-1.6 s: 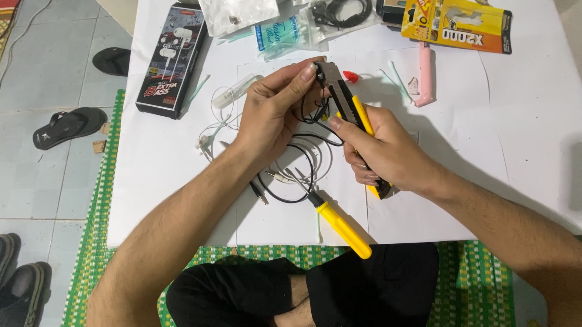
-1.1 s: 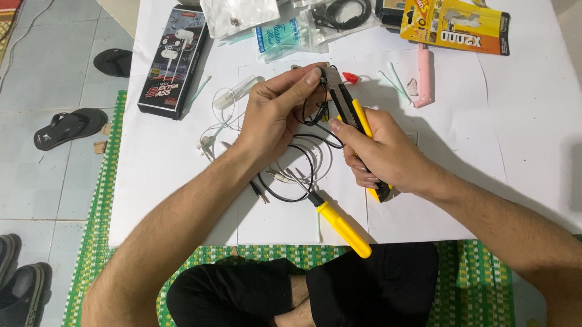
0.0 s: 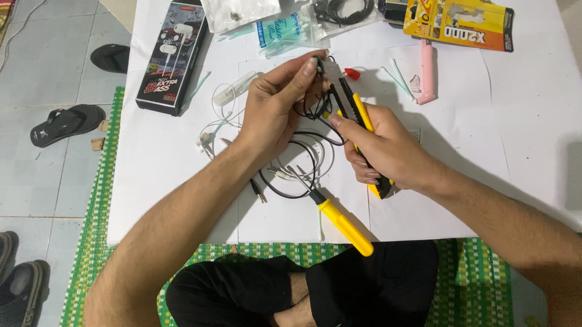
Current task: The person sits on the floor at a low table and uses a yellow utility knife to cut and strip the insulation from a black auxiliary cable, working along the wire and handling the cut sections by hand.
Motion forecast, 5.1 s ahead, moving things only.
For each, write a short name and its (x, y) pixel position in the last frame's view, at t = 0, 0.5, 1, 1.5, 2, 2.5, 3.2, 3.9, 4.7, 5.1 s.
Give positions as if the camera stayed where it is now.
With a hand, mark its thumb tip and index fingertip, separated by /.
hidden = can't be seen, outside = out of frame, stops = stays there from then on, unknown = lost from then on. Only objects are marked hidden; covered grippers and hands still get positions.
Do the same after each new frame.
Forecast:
left hand: (312, 75)/(323, 59) (317, 80)/(327, 64) (320, 85)/(328, 68) (314, 77)/(325, 63) (317, 82)/(327, 66) (317, 82)/(325, 65) (319, 86)/(328, 69) (313, 78)/(323, 63) (324, 86)/(332, 71) (313, 75)/(322, 61)

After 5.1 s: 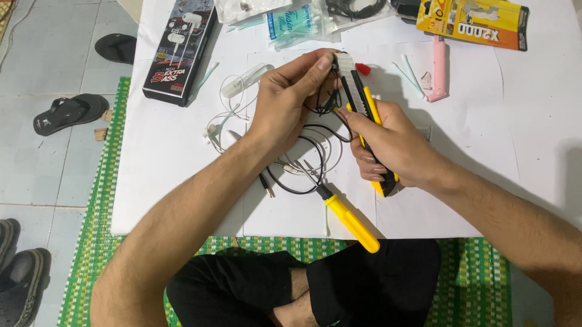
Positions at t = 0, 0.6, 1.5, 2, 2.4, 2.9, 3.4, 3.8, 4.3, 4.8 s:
left hand: (322, 67)/(331, 53) (329, 77)/(336, 60) (328, 76)/(336, 60) (329, 74)/(338, 58) (326, 74)/(334, 57) (328, 73)/(338, 58) (319, 69)/(327, 52) (321, 68)/(331, 54) (326, 76)/(336, 60) (331, 76)/(339, 59)

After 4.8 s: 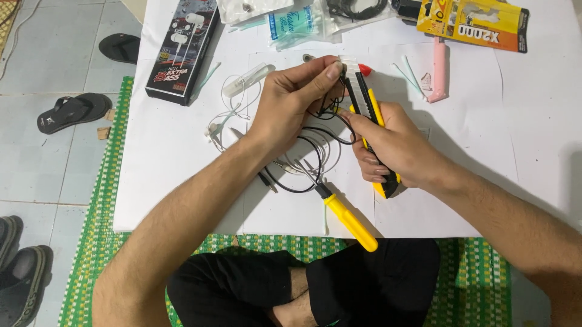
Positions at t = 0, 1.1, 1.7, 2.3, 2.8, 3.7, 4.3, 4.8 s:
left hand: (333, 78)/(340, 62) (325, 72)/(335, 57) (327, 75)/(336, 58) (329, 59)/(332, 51) (336, 67)/(337, 58) (337, 66)/(338, 59) (334, 66)/(335, 58) (337, 67)/(339, 54)

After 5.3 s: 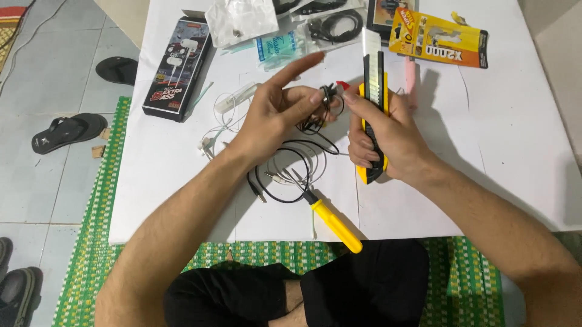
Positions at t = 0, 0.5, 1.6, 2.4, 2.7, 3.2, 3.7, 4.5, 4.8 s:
yellow and black utility knife: (374, 107) (368, 107) (371, 100) (371, 102) (372, 101) (373, 100) (373, 100) (365, 108) (344, 128)
black earphone cable: (308, 138) (308, 141) (308, 146) (309, 150) (310, 152) (302, 144) (297, 147) (309, 144) (306, 146)
left hand: (319, 100)/(320, 54) (327, 111)/(335, 67) (325, 110)/(320, 105) (327, 112)/(334, 133) (333, 119)/(335, 132) (304, 85)/(304, 77) (286, 56)/(287, 49) (313, 85)/(319, 104) (311, 87)/(312, 95)
right hand: (350, 98)/(346, 96) (342, 102)/(338, 90) (345, 95)/(341, 96) (344, 104)/(338, 94) (343, 106)/(336, 95) (345, 100)/(338, 94) (347, 101)/(340, 92) (341, 103)/(340, 111) (325, 125)/(332, 141)

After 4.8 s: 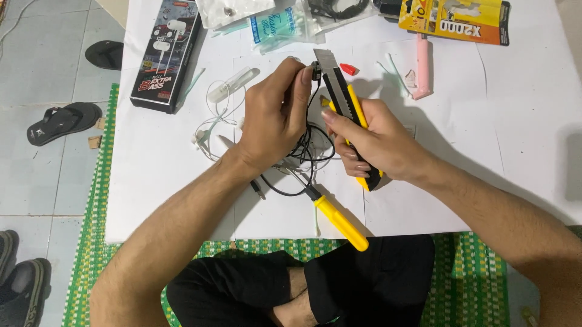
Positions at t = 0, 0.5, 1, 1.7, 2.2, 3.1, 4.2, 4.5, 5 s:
right hand: (328, 117)/(336, 133) (326, 119)/(337, 136) (326, 120)/(339, 135) (326, 123)/(341, 139) (325, 125)/(344, 144) (327, 128)/(344, 145) stops

